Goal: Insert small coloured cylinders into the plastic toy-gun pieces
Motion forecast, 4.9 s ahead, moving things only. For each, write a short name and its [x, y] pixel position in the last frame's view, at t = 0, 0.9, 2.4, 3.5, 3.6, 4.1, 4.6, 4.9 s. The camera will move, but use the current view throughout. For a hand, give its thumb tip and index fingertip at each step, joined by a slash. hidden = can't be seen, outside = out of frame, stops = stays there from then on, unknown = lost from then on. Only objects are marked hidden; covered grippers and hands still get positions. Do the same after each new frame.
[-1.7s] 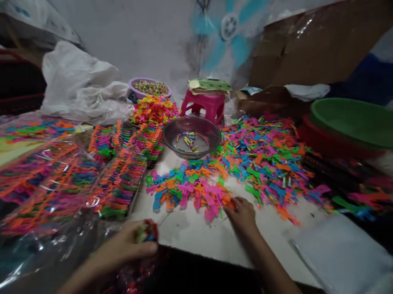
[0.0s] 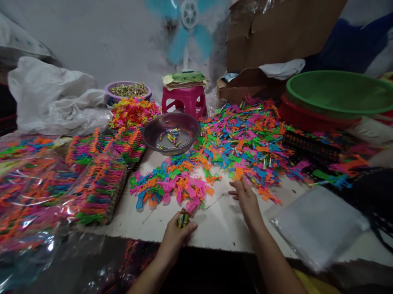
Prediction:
handful of small coloured cylinders: [183, 219] [186, 213] [188, 225] [183, 220] [179, 220] [181, 223] [186, 232] [178, 222]
orange toy gun: hidden [213, 202] [205, 213] hidden hidden hidden hidden hidden
green toy gun with orange slide: hidden [209, 175] [209, 175] [201, 220] [197, 220] [202, 217] [204, 217] [233, 171]
left hand: [198, 221]/[194, 217] [195, 217]/[191, 211] [196, 225]/[193, 224] [194, 219]/[189, 213] [192, 219]/[186, 215] [191, 220]/[189, 214] [194, 229]/[196, 222] [187, 216]/[187, 210]
right hand: [232, 185]/[229, 182] [216, 214]/[215, 211] [203, 212]/[199, 216] [210, 215]/[211, 225] [210, 210]/[203, 217] [198, 212]/[198, 219] [196, 215]/[194, 221] [231, 175]/[225, 178]

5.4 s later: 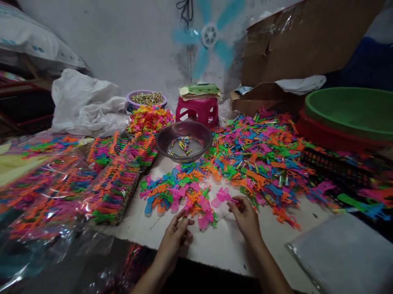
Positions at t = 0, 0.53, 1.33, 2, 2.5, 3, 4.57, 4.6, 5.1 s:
handful of small coloured cylinders: [180, 222] [190, 230] hidden hidden hidden hidden hidden hidden hidden
pink toy gun: [221, 197] [207, 228] [247, 172] hidden hidden hidden hidden hidden hidden
handful of small coloured cylinders: hidden hidden hidden hidden [185, 154] [179, 141] [172, 229] [173, 230] [169, 228]
left hand: [188, 217]/[189, 211] [200, 227]/[198, 226] [195, 225]/[193, 207] [177, 147]/[177, 146] [188, 154]/[188, 154] [184, 141]/[183, 145] [178, 210]/[180, 220] [179, 211]/[181, 219] [177, 223]/[178, 215]
right hand: [229, 202]/[231, 200] [205, 219]/[205, 226] [256, 185]/[247, 186] [188, 195]/[188, 186] unknown

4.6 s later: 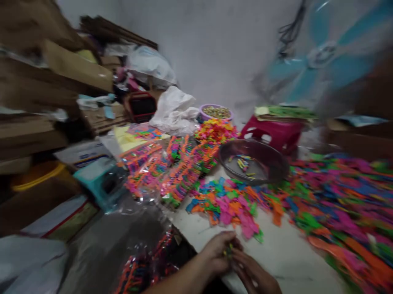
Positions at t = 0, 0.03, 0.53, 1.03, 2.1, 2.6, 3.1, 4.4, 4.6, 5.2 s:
handful of small coloured cylinders: [228, 249] [229, 250] [225, 246] [241, 261] [220, 225] [206, 211] [192, 198] [244, 265] [232, 249] [257, 276]
pink toy gun: [249, 226] [249, 226] [251, 225] [296, 263] [237, 224] [137, 120] hidden hidden hidden hidden
orange toy gun with green slide: hidden hidden hidden hidden [264, 250] [264, 250] [264, 250] [280, 287] [282, 266] outside
left hand: [237, 233]/[240, 245] [239, 235]/[241, 245] [235, 246]/[235, 239] [252, 263]/[251, 252] [246, 244]/[237, 233] [127, 120]/[128, 125] [203, 204]/[203, 199] [263, 274]/[261, 263] [249, 254]/[246, 248] [275, 287]/[277, 293]

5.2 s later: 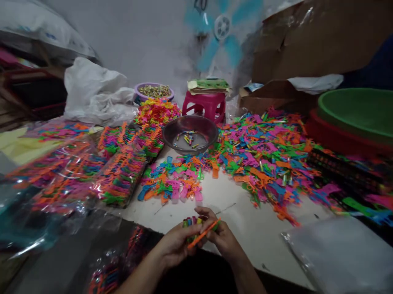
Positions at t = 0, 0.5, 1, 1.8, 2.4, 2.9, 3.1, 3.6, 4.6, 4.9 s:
handful of small coloured cylinders: [192, 223] [182, 207] [201, 224] [199, 225] [176, 208] [177, 205] [178, 207] [198, 217] [192, 216] [185, 212]
orange toy gun with green slide: [204, 234] [196, 207] [225, 218] [223, 217] [236, 175] hidden hidden hidden hidden hidden
orange toy gun with green slide: [215, 168] [215, 168] [215, 168] [215, 168] [215, 168] [226, 170] [228, 187] [215, 204] [246, 181] hidden
left hand: [202, 223]/[206, 225] [194, 205]/[191, 205] [213, 225]/[212, 228] [214, 229]/[211, 238] [186, 201]/[187, 203] [185, 203]/[185, 203] [186, 203]/[186, 199] [208, 218]/[208, 216] [204, 212]/[203, 208] [193, 207]/[192, 212]
right hand: [207, 232]/[202, 233] [202, 207]/[198, 210] [220, 215]/[216, 216] [220, 219]/[217, 222] [229, 173]/[228, 176] [229, 172]/[229, 166] [229, 188]/[230, 186] [213, 210]/[211, 215] [241, 185]/[236, 187] [212, 177]/[218, 171]

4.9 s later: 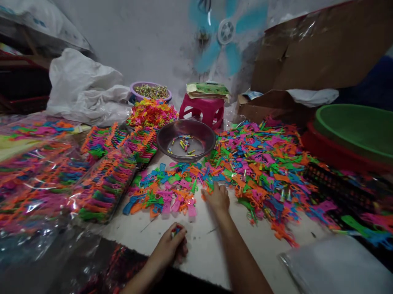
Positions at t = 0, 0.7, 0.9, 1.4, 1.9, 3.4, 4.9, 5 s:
handful of small coloured cylinders: [176, 233] [185, 247] [178, 243] [197, 257] hidden hidden hidden hidden
orange toy gun with green slide: [207, 190] [210, 249] [201, 241] [222, 255] hidden hidden hidden hidden
orange toy gun with green slide: hidden hidden hidden hidden hidden hidden [192, 248] [199, 228]
left hand: [186, 227]/[185, 232] [199, 248]/[198, 237] [190, 241]/[191, 237] [215, 255]/[219, 259] [174, 224]/[175, 216] [177, 220]/[178, 218] [184, 238]/[184, 242] [176, 228]/[183, 238]
right hand: [208, 189]/[215, 183] [208, 229]/[207, 224] [198, 223]/[197, 219] [216, 236]/[214, 234] [235, 165]/[237, 160] [201, 182]/[205, 174] [190, 253]/[189, 241] [198, 228]/[198, 228]

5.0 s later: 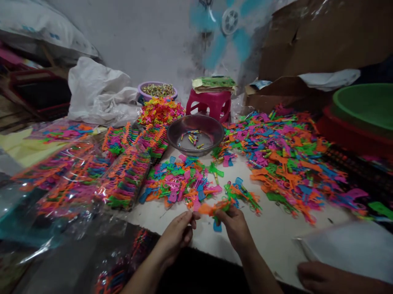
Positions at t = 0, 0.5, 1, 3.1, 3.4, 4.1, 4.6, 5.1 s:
orange toy gun with green slide: [214, 211] [206, 220] [231, 221] hidden hidden hidden hidden hidden
handful of small coloured cylinders: hidden hidden hidden [203, 149] [202, 131] [211, 217] [207, 218] [209, 228]
left hand: [192, 211]/[198, 220] [196, 213]/[195, 218] [210, 217]/[216, 220] [208, 143]/[208, 143] [210, 130]/[207, 127] [214, 204]/[213, 199] [207, 204]/[208, 201] [218, 222]/[221, 221]
right hand: [212, 210]/[212, 211] [204, 228]/[202, 210] [277, 278]/[260, 253] unknown

